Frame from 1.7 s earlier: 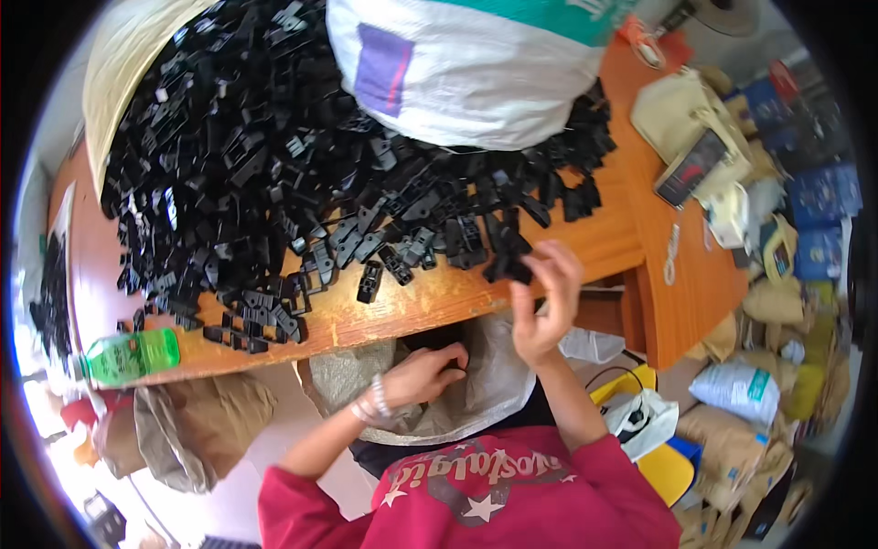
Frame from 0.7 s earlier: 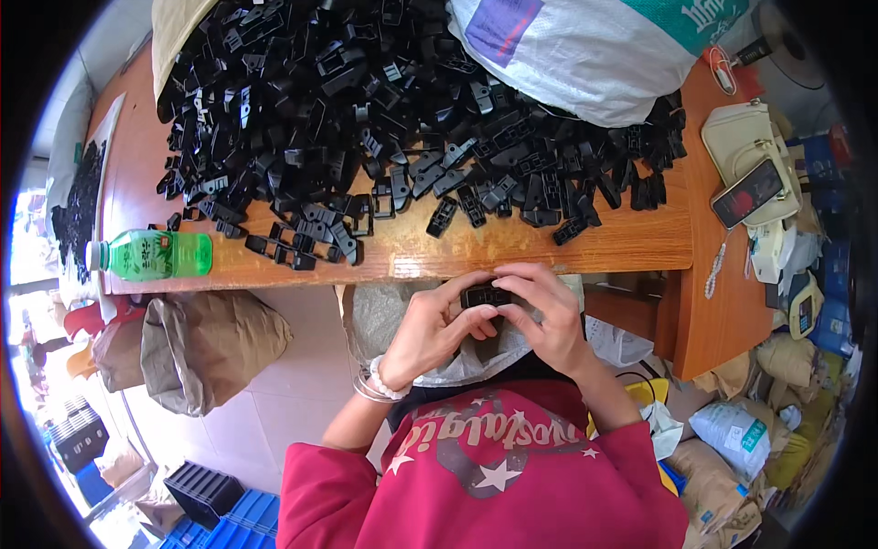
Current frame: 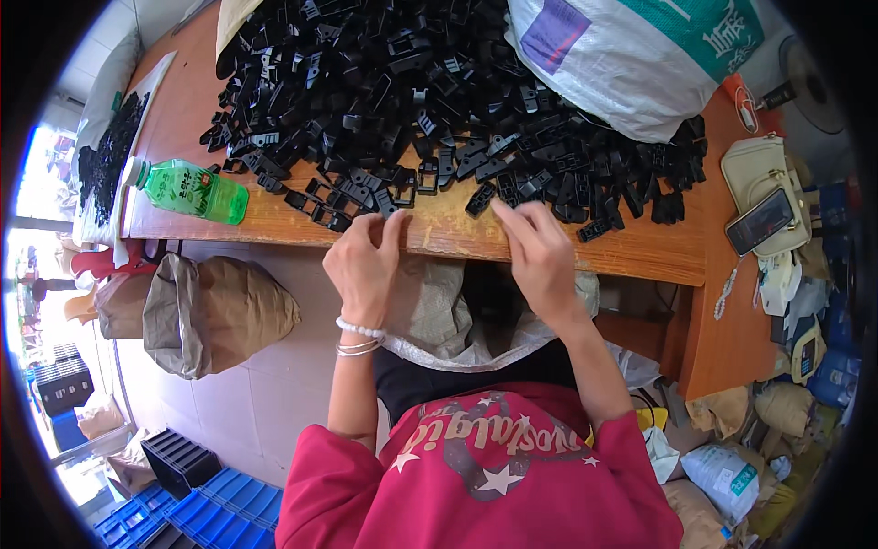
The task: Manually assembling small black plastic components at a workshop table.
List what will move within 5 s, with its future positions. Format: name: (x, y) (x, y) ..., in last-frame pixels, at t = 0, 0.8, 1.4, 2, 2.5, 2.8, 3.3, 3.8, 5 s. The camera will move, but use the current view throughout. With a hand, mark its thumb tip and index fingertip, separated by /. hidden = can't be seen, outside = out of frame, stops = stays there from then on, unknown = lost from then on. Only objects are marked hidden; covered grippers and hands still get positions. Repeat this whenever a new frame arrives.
black plastic frame: (383, 203) (454, 277) hidden hidden hidden hidden hidden hidden hidden
black plastic insert: (480, 200) (469, 274) hidden hidden hidden hidden hidden hidden hidden
black plastic frame: (331, 218) (331, 218) (332, 219) (440, 266) (459, 272) (462, 276) hidden hidden hidden
black plastic insert: hidden (507, 194) (507, 194) (478, 242) (474, 272) (477, 273) hidden hidden hidden
black plastic frame: hidden (355, 193) (355, 193) (355, 193) (355, 193) (355, 193) (355, 193) (459, 272) hidden
black plastic insert: hidden hidden hidden (591, 229) (591, 229) (591, 229) (591, 229) (588, 248) hidden
left hand: (396, 214)/(378, 223) (466, 295)/(466, 262) (326, 239)/(324, 218) (442, 281)/(427, 240) (466, 290)/(465, 256) (474, 293)/(473, 259) (353, 233)/(352, 216) (465, 277)/(442, 247) (415, 245)/(419, 221)
right hand: (512, 231)/(500, 207) (486, 283)/(481, 262) (512, 231)/(517, 219) (492, 256)/(495, 239) (490, 285)/(489, 269) (494, 286)/(491, 265) (542, 281)/(542, 270) (590, 259)/(588, 235) (539, 298)/(539, 283)

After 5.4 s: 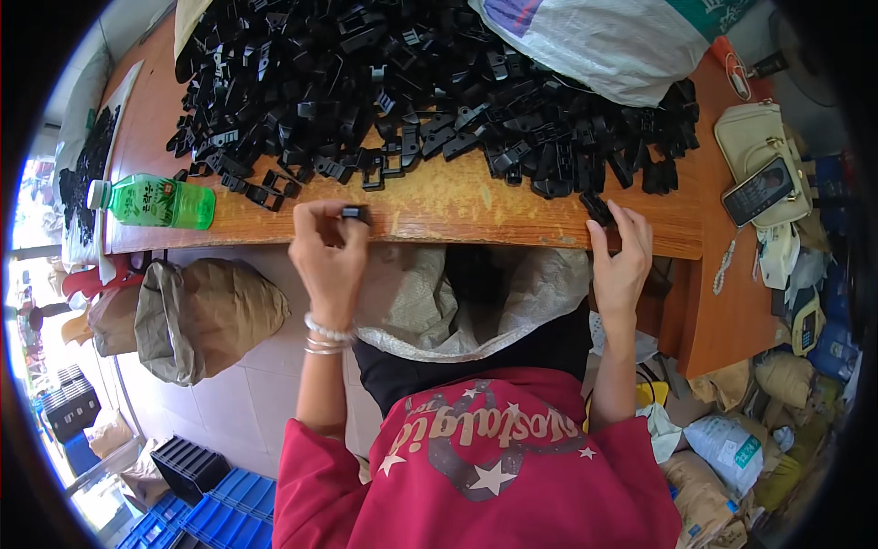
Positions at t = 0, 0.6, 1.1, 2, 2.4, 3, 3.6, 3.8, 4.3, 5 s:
black plastic frame: (354, 215) (469, 266) (474, 270) hidden hidden hidden hidden hidden hidden hidden
black plastic insert: (597, 210) (552, 221) (492, 268) hidden hidden hidden hidden hidden hidden hidden
black plastic frame: hidden hidden hidden hidden (313, 184) (469, 239) (490, 260) (488, 266) hidden hidden
black plastic insert: hidden hidden hidden (541, 188) (556, 207) (541, 226) (513, 261) (509, 259) hidden hidden
black plastic frame: hidden hidden hidden hidden hidden hidden (351, 163) (351, 163) (353, 165) (381, 223)
left hand: (351, 215)/(345, 203) (474, 284)/(482, 249) (482, 286)/(484, 258) (337, 164)/(328, 195) (312, 183)/(313, 197) (475, 259)/(460, 214) (498, 283)/(500, 243) (498, 281)/(498, 236) (355, 181)/(352, 167) (395, 232)/(375, 204)
right hand: (599, 223)/(612, 204) (567, 237)/(561, 211) (500, 282)/(499, 260) (540, 206)/(552, 182) (549, 214)/(561, 202) (542, 241)/(550, 219) (512, 276)/(511, 258) (511, 272)/(509, 239) (459, 225)/(452, 208) (439, 192)/(459, 179)

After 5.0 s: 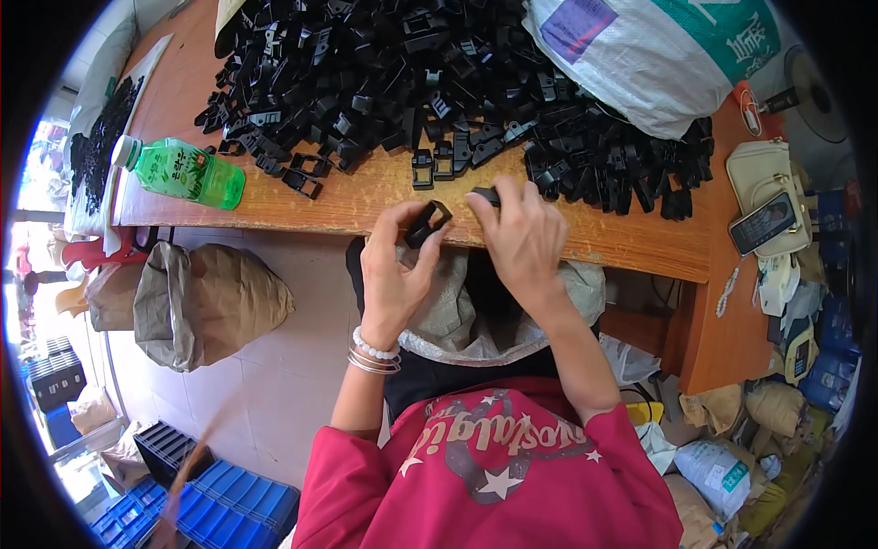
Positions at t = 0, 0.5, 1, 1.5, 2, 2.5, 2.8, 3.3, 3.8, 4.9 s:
black plastic frame: (427, 224) (438, 246) (462, 266) hidden hidden hidden hidden hidden hidden hidden
black plastic insert: (484, 198) (486, 207) (489, 264) hidden hidden hidden hidden hidden hidden hidden
black plastic frame: (423, 170) (423, 170) (423, 170) (423, 170) (414, 196) (463, 232) (473, 236) (490, 252) hidden hidden
black plastic insert: (487, 152) (487, 152) (487, 152) (487, 152) (468, 194) (492, 227) (505, 232) (521, 248) hidden hidden
black plastic frame: hidden hidden hidden hidden (445, 160) (445, 160) (445, 160) (445, 160) (442, 161) (515, 245)
black plastic insert: hidden hidden hidden hidden hidden hidden hidden hidden (563, 180) (529, 251)
left hand: (432, 235)/(417, 205) (443, 263)/(431, 232) (467, 278)/(463, 241) (433, 193)/(423, 184) (417, 206)/(405, 182) (471, 256)/(466, 216) (480, 257)/(480, 223) (484, 255)/(495, 227) (458, 181)/(431, 175) (515, 265)/(515, 221)
right hand: (477, 200)/(497, 191) (480, 215)/(481, 183) (479, 280)/(479, 248) (494, 206)/(489, 185) (483, 205)/(483, 193) (497, 233)/(491, 219) (503, 238)/(507, 220) (513, 266)/(518, 245) (566, 187)/(565, 165) (531, 261)/(538, 235)

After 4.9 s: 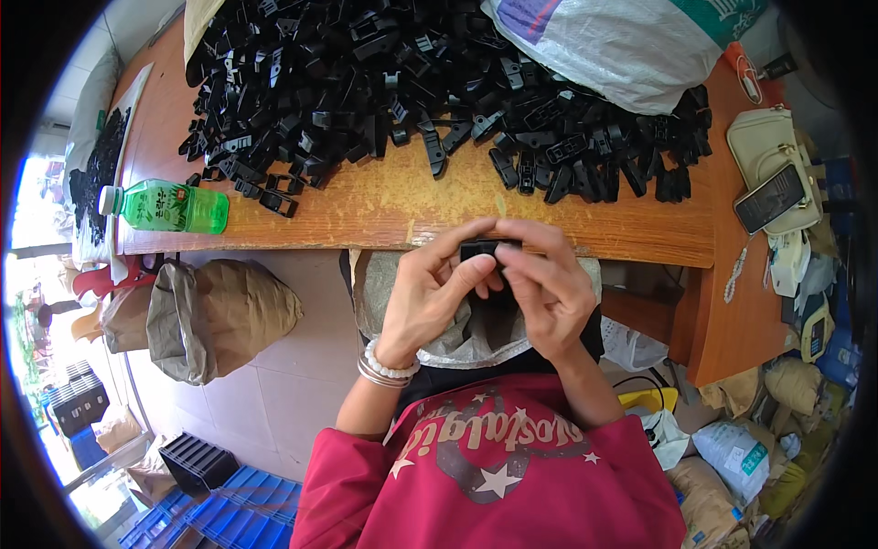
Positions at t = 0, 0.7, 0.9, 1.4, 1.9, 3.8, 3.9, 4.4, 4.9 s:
black plastic frame: hidden hidden (405, 165) (468, 227) (473, 234) hidden hidden hidden hidden
black plastic insert: hidden hidden (478, 172) (488, 226) (494, 236) hidden hidden hidden hidden
black plastic frame: hidden hidden hidden hidden hidden (439, 155) (433, 156) (482, 232) (485, 254)
black plastic insert: hidden hidden hidden hidden hidden (489, 213) (488, 214) (503, 232) (508, 253)
left hand: (492, 267)/(491, 220) (430, 163)/(414, 173) (409, 179)/(402, 181) (477, 246)/(472, 213) (478, 248)/(482, 210) (468, 155)/(447, 133) (464, 156)/(443, 134) (494, 253)/(481, 223) (490, 260)/(484, 226)
right hand: (507, 262)/(510, 235) (493, 185)/(505, 175) (490, 183)/(499, 176) (494, 233)/(499, 214) (496, 246)/(501, 218) (495, 227)/(506, 217) (497, 229)/(506, 219) (513, 247)/(512, 232) (511, 260)/(507, 237)

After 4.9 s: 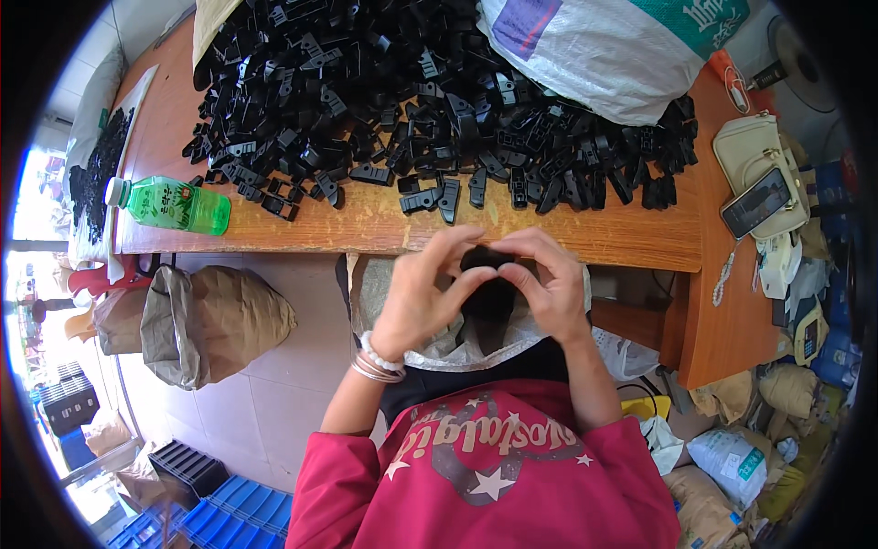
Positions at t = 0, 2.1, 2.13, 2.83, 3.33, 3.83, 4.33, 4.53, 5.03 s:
black plastic frame: (420, 200) (420, 200) (420, 200) (406, 209) (453, 249) (455, 251) (472, 263) (470, 263) hidden
black plastic insert: hidden hidden hidden (530, 203) (478, 239) (475, 250) (494, 260) (491, 261) hidden
left hand: (482, 264)/(476, 232) (462, 285)/(458, 244) (462, 285)/(459, 243) (399, 220)/(397, 201) (458, 261)/(456, 228) (459, 268)/(460, 238) (475, 278)/(479, 243) (477, 277)/(475, 242) (454, 222)/(434, 216)
right hand: (502, 265)/(498, 243) (480, 282)/(479, 250) (479, 281)/(479, 251) (520, 204)/(525, 192) (496, 245)/(496, 230) (493, 261)/(492, 248) (491, 269)/(493, 245) (492, 276)/(489, 255) (496, 188)/(501, 166)

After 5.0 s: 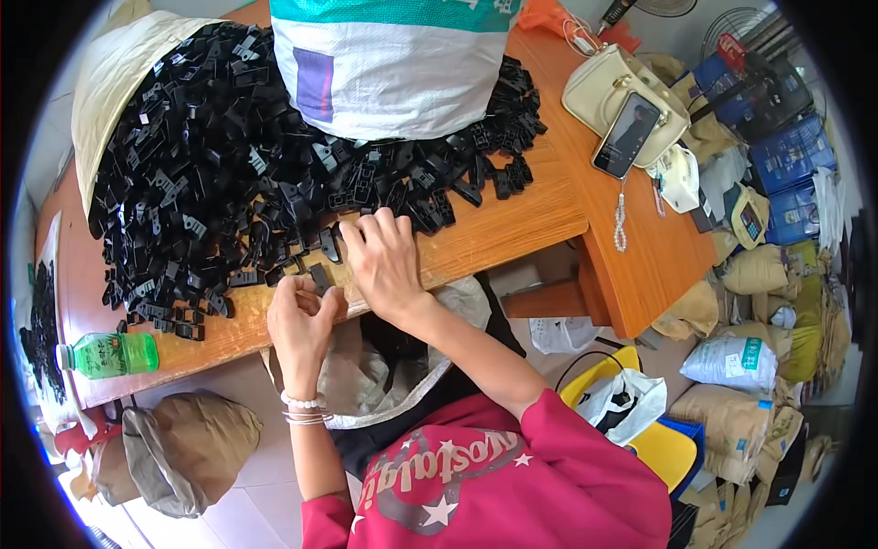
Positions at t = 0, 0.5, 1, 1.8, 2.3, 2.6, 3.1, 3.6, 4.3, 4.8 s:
black plastic frame: (320, 279) (337, 297) (348, 297) (338, 317) (343, 324) hidden hidden hidden hidden hidden
black plastic insert: hidden (359, 291) (363, 291) (356, 313) (366, 318) hidden hidden hidden hidden hidden
black plastic frame: hidden (284, 271) (284, 271) (284, 271) (284, 271) (284, 271) (290, 291) (313, 309) (326, 319) (332, 321)
black plastic insert: (329, 246) (329, 246) (329, 246) (329, 246) (329, 246) (329, 246) (323, 273) (340, 281) (346, 312) (350, 312)
left hand: (328, 290)/(310, 292) (356, 306)/(338, 277) (352, 312)/(345, 283) (355, 327)/(345, 303) (349, 331)/(336, 308) (314, 302)/(304, 295) (294, 298)/(276, 286) (331, 318)/(308, 295) (338, 329)/(331, 301) (339, 333)/(332, 290)
right hand: (352, 245)/(347, 223) (372, 296)/(362, 278) (374, 297)/(363, 279) (366, 319)/(355, 302) (361, 323)/(351, 304) (370, 304)/(370, 297) (335, 273)/(328, 264) (353, 282)/(343, 272) (349, 315)/(348, 296) (357, 316)/(350, 294)

